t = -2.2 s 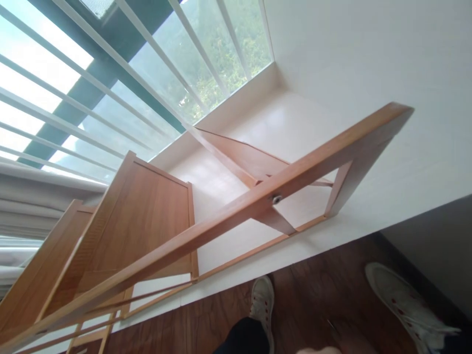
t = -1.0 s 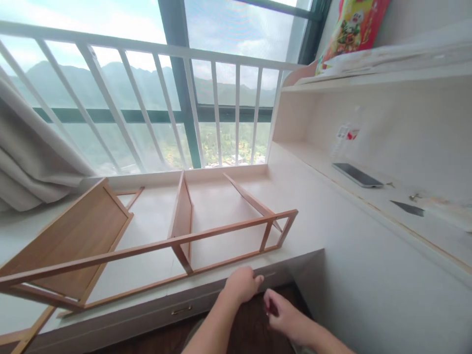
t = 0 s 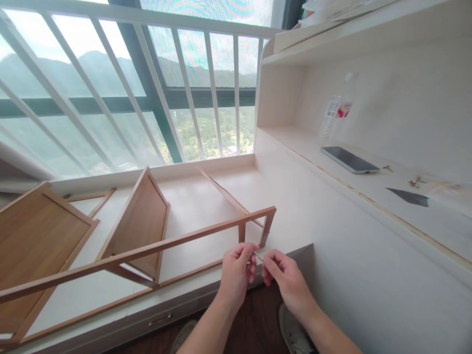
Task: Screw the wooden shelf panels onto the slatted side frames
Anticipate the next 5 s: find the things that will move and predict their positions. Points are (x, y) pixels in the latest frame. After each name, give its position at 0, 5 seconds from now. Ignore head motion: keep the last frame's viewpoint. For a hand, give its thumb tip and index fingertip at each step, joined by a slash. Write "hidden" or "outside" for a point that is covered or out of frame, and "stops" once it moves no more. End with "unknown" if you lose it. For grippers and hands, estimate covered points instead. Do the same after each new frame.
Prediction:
small metal hex key: (259, 258) (250, 230)
right hand: (265, 256)/(265, 271) (255, 238)/(249, 227)

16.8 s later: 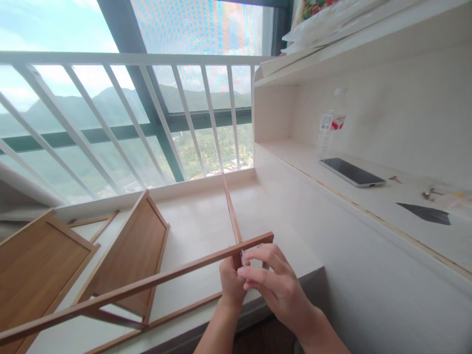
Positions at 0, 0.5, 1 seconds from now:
right hand: (250, 277)/(238, 276) (238, 282)/(236, 277) (250, 273)/(247, 274)

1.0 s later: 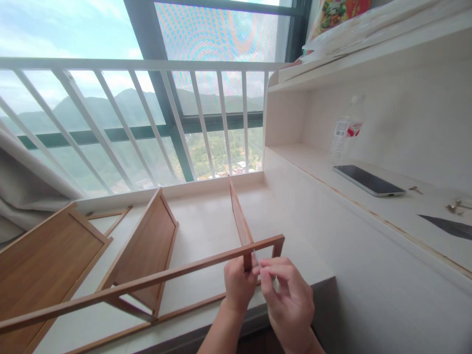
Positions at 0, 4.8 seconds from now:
small metal hex key: (257, 261) (247, 258)
right hand: (264, 274)/(263, 275) (249, 270)/(245, 272)

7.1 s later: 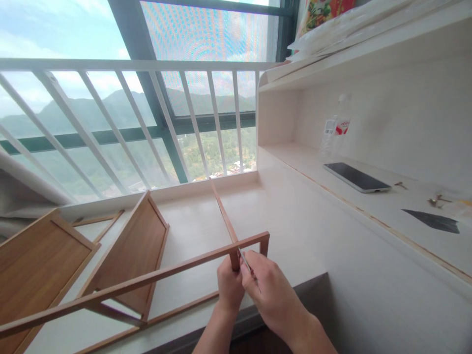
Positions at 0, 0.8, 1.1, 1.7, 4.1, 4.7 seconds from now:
small metal hex key: (246, 263) (235, 268) (249, 263) (248, 264) (247, 262) (245, 273)
left hand: (243, 258)/(239, 273) (244, 257)/(241, 272) (242, 256)/(241, 270) (236, 260)/(231, 236) (248, 264)/(243, 260) (237, 267)/(248, 281)
right hand: (246, 268)/(249, 280) (241, 275)/(251, 291) (251, 268)/(262, 291) (251, 270)/(263, 296) (245, 269)/(251, 288) (239, 277)/(254, 299)

